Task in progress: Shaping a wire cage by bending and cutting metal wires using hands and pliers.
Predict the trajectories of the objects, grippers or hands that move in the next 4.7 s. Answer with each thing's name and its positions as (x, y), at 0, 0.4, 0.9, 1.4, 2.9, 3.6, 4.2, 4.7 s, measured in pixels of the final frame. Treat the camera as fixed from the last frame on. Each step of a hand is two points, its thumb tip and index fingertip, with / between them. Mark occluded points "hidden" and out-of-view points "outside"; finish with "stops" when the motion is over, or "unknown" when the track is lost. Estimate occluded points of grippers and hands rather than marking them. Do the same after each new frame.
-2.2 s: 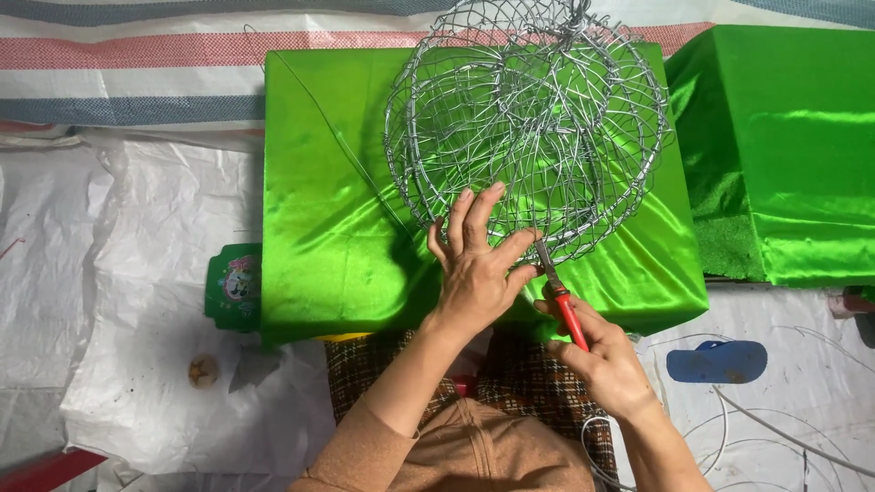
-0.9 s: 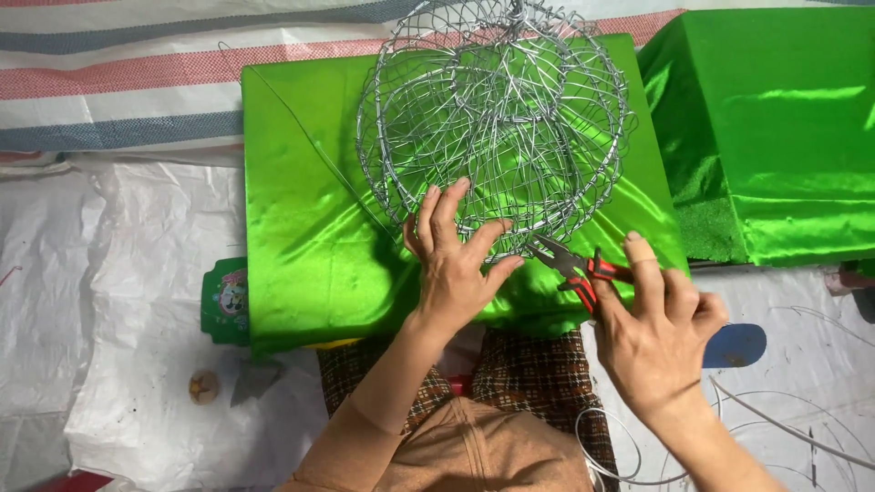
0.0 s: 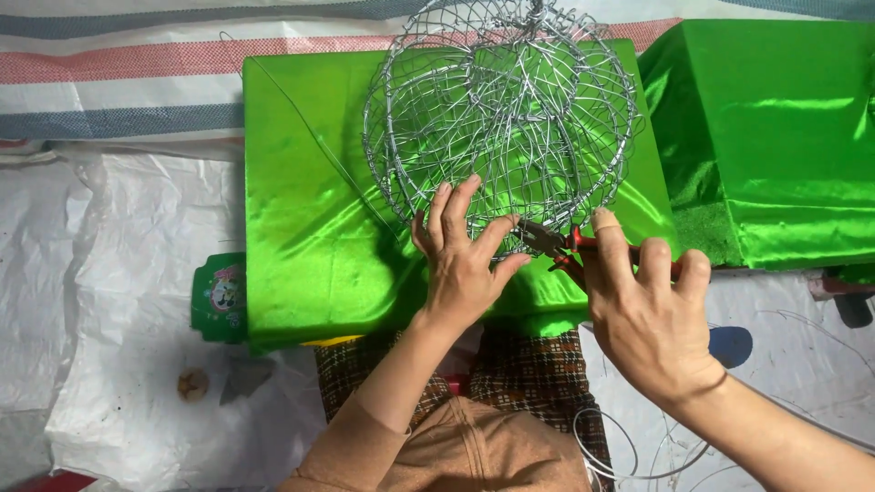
round silver wire cage: (500, 123) (502, 119) (505, 121) (505, 120) (503, 119) (499, 118) (516, 122) (525, 123)
red-handled pliers: (574, 249) (579, 243) (582, 239) (581, 245) (541, 303) (536, 303) (611, 295) (595, 286)
left hand: (529, 252)/(514, 225) (530, 250)/(516, 223) (530, 253)/(515, 225) (529, 253)/(516, 226) (506, 256)/(512, 228) (505, 248)/(508, 225) (475, 195)/(463, 168) (544, 184)/(513, 124)
right hand: (605, 267)/(608, 234) (609, 257)/(597, 215) (615, 241)/(609, 213) (629, 257)/(625, 221) (575, 344)/(552, 319) (550, 355)/(517, 309) (568, 357)/(558, 320) (564, 346)/(552, 304)

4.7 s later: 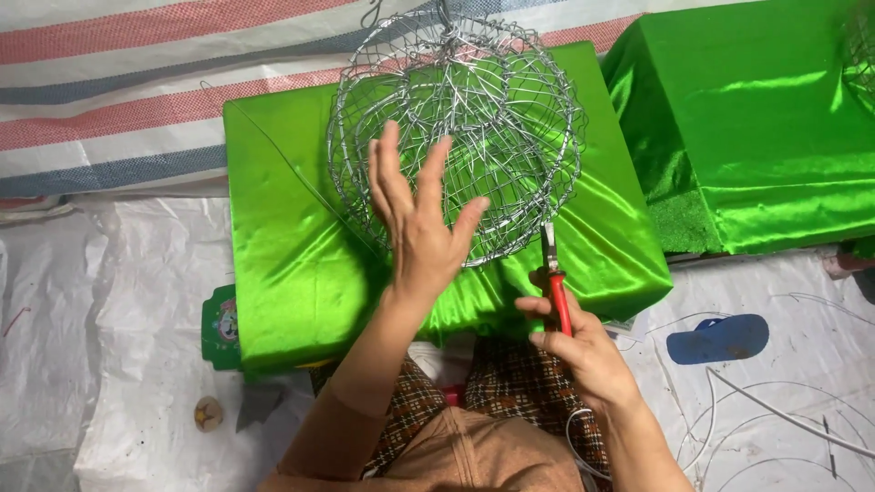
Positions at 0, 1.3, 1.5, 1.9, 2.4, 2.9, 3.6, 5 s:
round silver wire cage: (457, 137) (443, 135) (429, 133) (428, 146) stops
red-handled pliers: (556, 284) (611, 277) (601, 279) (560, 304) (528, 312) (514, 319) (485, 316) (477, 308)
left hand: (485, 191)/(445, 139) (397, 128)/(369, 104) (404, 138)/(371, 125) (394, 164)/(372, 147) (441, 246)/(373, 178) (423, 235)/(404, 205) (421, 235)/(404, 208) (427, 242)/(410, 209)
right hand: (531, 345)/(518, 305) (575, 338)/(565, 297) (567, 344)/(558, 300) (537, 373)/(524, 328) (517, 382)/(500, 340) (506, 393)/(485, 351) (490, 393)/(460, 344) (475, 381)/(458, 347)

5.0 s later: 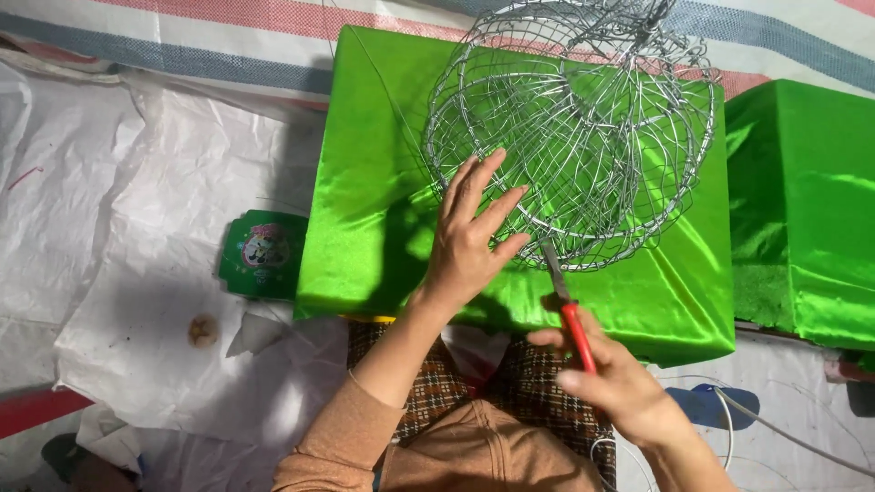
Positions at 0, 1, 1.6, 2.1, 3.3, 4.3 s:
red-handled pliers: (569, 309) (585, 309) (588, 303) (585, 307) (600, 347) (567, 310)
left hand: (526, 229)/(526, 190) (561, 257)/(568, 229) (558, 255)/(572, 232) (558, 257)/(571, 233) (553, 264)/(522, 228) (592, 211)/(596, 118)
right hand: (554, 381)/(534, 342) (553, 364)/(577, 324) (553, 352)/(578, 314) (546, 357)/(576, 330) (567, 413)/(561, 372) (534, 372)/(534, 334)

